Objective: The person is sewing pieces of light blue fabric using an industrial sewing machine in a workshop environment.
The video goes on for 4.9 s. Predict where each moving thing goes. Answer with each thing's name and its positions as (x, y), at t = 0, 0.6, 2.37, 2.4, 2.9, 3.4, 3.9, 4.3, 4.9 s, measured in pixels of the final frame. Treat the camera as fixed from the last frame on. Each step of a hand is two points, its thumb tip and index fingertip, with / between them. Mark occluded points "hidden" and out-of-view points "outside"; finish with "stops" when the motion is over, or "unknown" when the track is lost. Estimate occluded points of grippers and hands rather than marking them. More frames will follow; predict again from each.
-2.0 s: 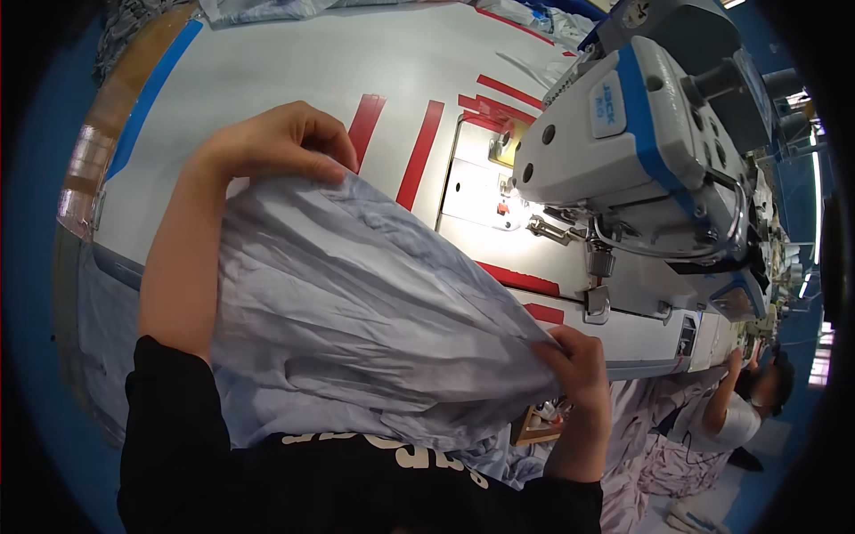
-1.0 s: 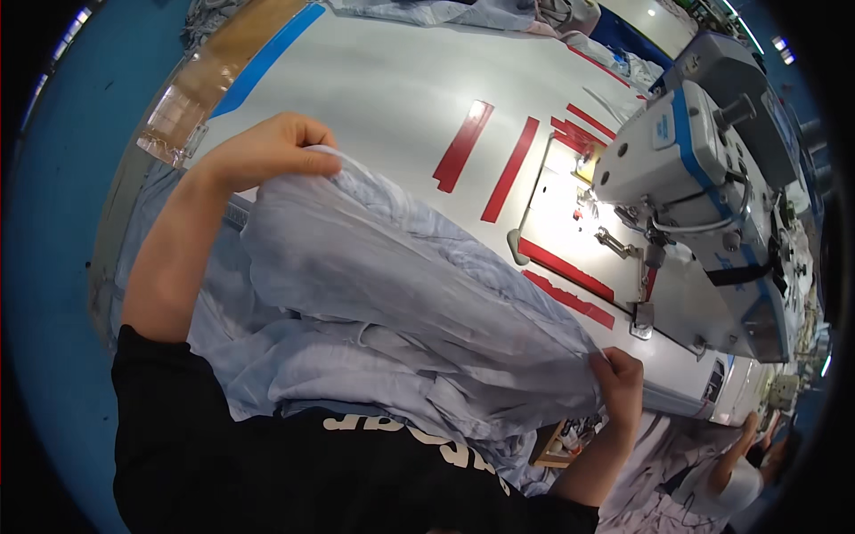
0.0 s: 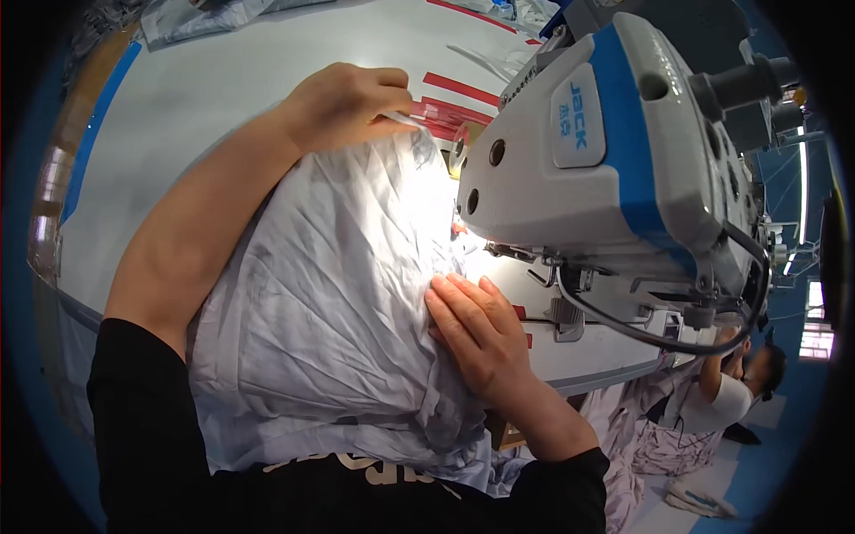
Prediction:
light blue fabric: (350, 287) (343, 306) (341, 350) (344, 360) (354, 354) (352, 357) (351, 347) (346, 335) (342, 323)
left hand: (403, 131)/(393, 112) (422, 112)/(446, 69) (408, 457)/(379, 454) (408, 460)/(378, 457) (427, 479)/(423, 461) (418, 342)/(450, 303) (395, 346)/(444, 290) (408, 345)/(447, 279) (412, 345)/(447, 280)
right hand: (434, 333)/(427, 299) (441, 321)/(433, 282) (442, 452)/(409, 431) (479, 431)/(430, 407) (412, 438)/(400, 437) (403, 451)/(397, 453) (401, 454)/(403, 457) (397, 457)/(410, 456) (471, 296)/(458, 269)

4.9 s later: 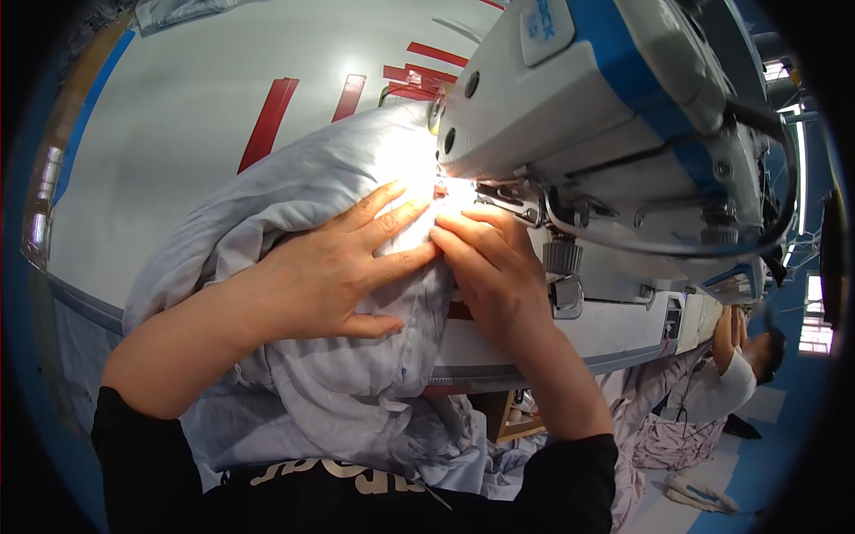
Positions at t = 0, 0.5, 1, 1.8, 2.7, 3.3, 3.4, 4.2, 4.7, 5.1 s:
light blue fabric: (321, 294) (333, 279) (326, 279) (320, 275) (315, 332) (317, 320) (313, 317) (326, 331) stops
left hand: (396, 319)/(432, 247) (405, 302)/(447, 224) (400, 301)/(441, 225) (398, 290)/(438, 218) (389, 385)/(409, 287) (401, 456)/(372, 436) (400, 464)/(369, 452) (411, 479)/(401, 466) (381, 369)/(410, 306) (385, 365)/(421, 325)
right hand: (459, 265)/(443, 235) (464, 243)/(445, 205) (455, 249)/(443, 214) (452, 250)/(456, 205) (376, 438)/(369, 427) (354, 483)/(354, 480) (367, 483)/(374, 475) (392, 425)/(383, 413) (378, 445)/(370, 442) (424, 374)/(420, 352)

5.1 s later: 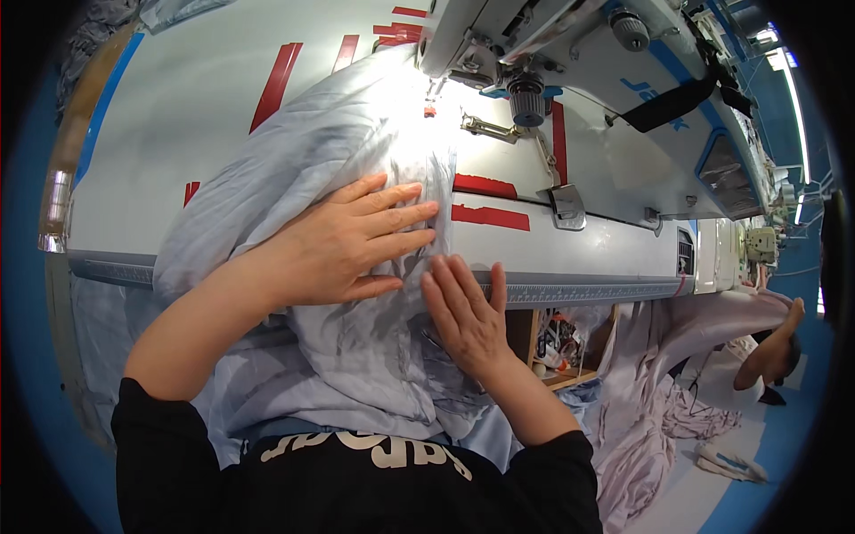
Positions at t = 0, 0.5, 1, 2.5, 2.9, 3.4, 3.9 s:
light blue fabric: (334, 254) (338, 251) (339, 248) (331, 213) (325, 233) (325, 240) (324, 218)
left hand: (395, 282)/(427, 235) (394, 277)/(433, 197) (385, 252)/(428, 180) (387, 201)/(426, 145) (381, 215)/(429, 172) (376, 260)/(423, 202) (374, 234)/(423, 177)
right hand: (437, 305)/(431, 276) (402, 404)/(391, 400) (413, 423)/(402, 418) (410, 373)/(396, 364) (406, 410)/(395, 399) (405, 418)/(395, 412) (408, 400)/(395, 392)

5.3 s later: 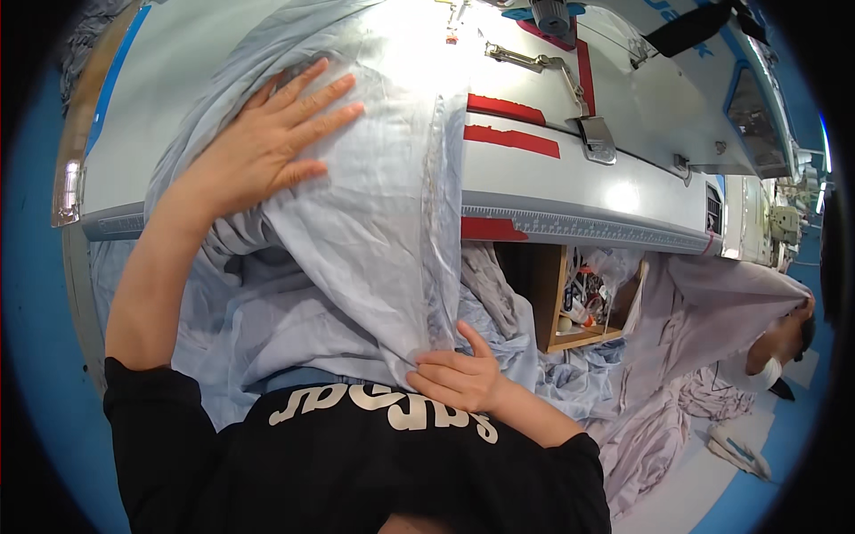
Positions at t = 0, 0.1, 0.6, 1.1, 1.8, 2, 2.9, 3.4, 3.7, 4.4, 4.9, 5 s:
light blue fabric: (341, 200) (337, 206) (334, 213) (329, 209) (332, 210) (326, 211) (331, 215) (337, 185) (343, 180) (346, 165) (342, 146) (343, 140)
left hand: (333, 177)/(359, 110) (310, 130)/(344, 86) (383, 213)/(428, 179) (414, 290)/(414, 266) (401, 265)/(394, 270) (402, 380)/(395, 383) (391, 272)/(408, 202) (430, 322)/(415, 319) (448, 345)/(434, 336) (421, 173)/(452, 102) (420, 149)/(458, 90) (422, 142)/(459, 87)
right hand: (425, 374)/(413, 377) (420, 377)/(407, 375) (409, 391)/(398, 388) (400, 394)/(391, 388) (399, 391)/(388, 384) (401, 395)/(389, 385) (415, 405)/(406, 400) (407, 401)/(390, 393) (485, 295)/(480, 283) (440, 349)/(427, 339) (436, 338)/(424, 329) (439, 330)/(426, 320)

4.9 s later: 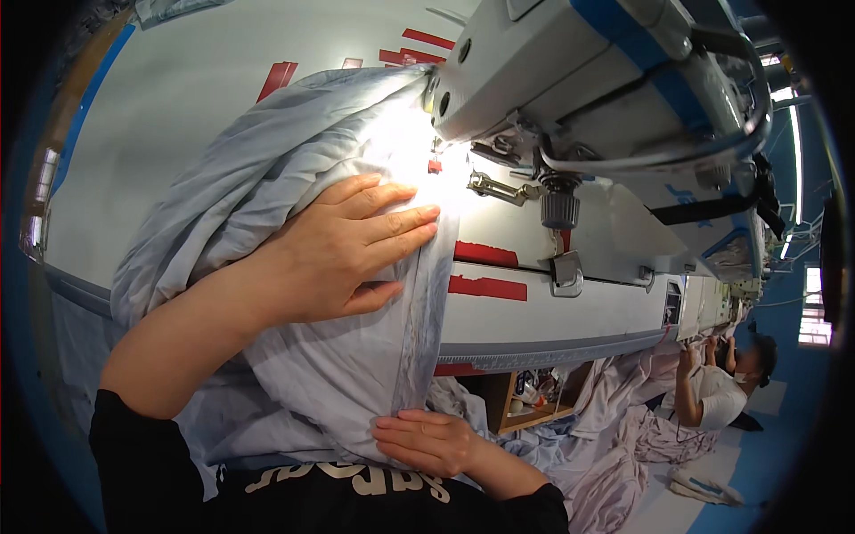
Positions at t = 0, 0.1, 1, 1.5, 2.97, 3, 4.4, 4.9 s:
light blue fabric: (307, 267) (309, 261) (315, 254) (294, 272) (279, 235) (281, 239) (290, 287) (299, 294)
left hand: (388, 285)/(435, 228) (391, 277)/(435, 223) (408, 230)/(433, 212) (378, 280)/(429, 228) (200, 47)/(214, 9) (206, 29)/outside (339, 374)/(380, 352) (338, 347)/(328, 317)
right hand: (395, 448)/(384, 442) (398, 443)/(386, 435) (415, 404)/(401, 398) (408, 436)/(393, 429) (381, 409)/(369, 402) (379, 415)/(368, 409) (359, 454)/(346, 447) (292, 489)/(288, 479)

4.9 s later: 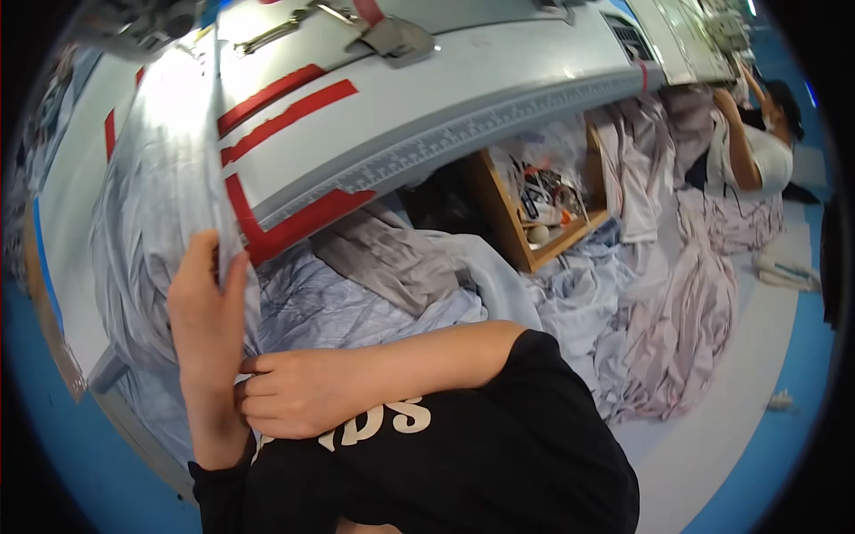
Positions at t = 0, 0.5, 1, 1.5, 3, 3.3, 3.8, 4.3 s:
light blue fabric: (174, 240) (186, 234) (189, 242) (189, 245) hidden hidden (182, 223) (172, 238)
metal thread snips: (550, 187) (539, 181) (544, 183) (297, 193) (311, 195) (303, 200) (551, 178) hidden
left hand: (240, 262)/(218, 243) (285, 268)/(275, 234) (310, 297)/(284, 223) (308, 301)/(281, 218) unknown
right hand: (279, 422)/(268, 412) (527, 198)/(528, 186) (558, 200)/(553, 198) (328, 195)/(282, 169) (334, 186)/(285, 174) (326, 194)/(280, 179) (538, 175)/(554, 159) (530, 178)/(532, 176)

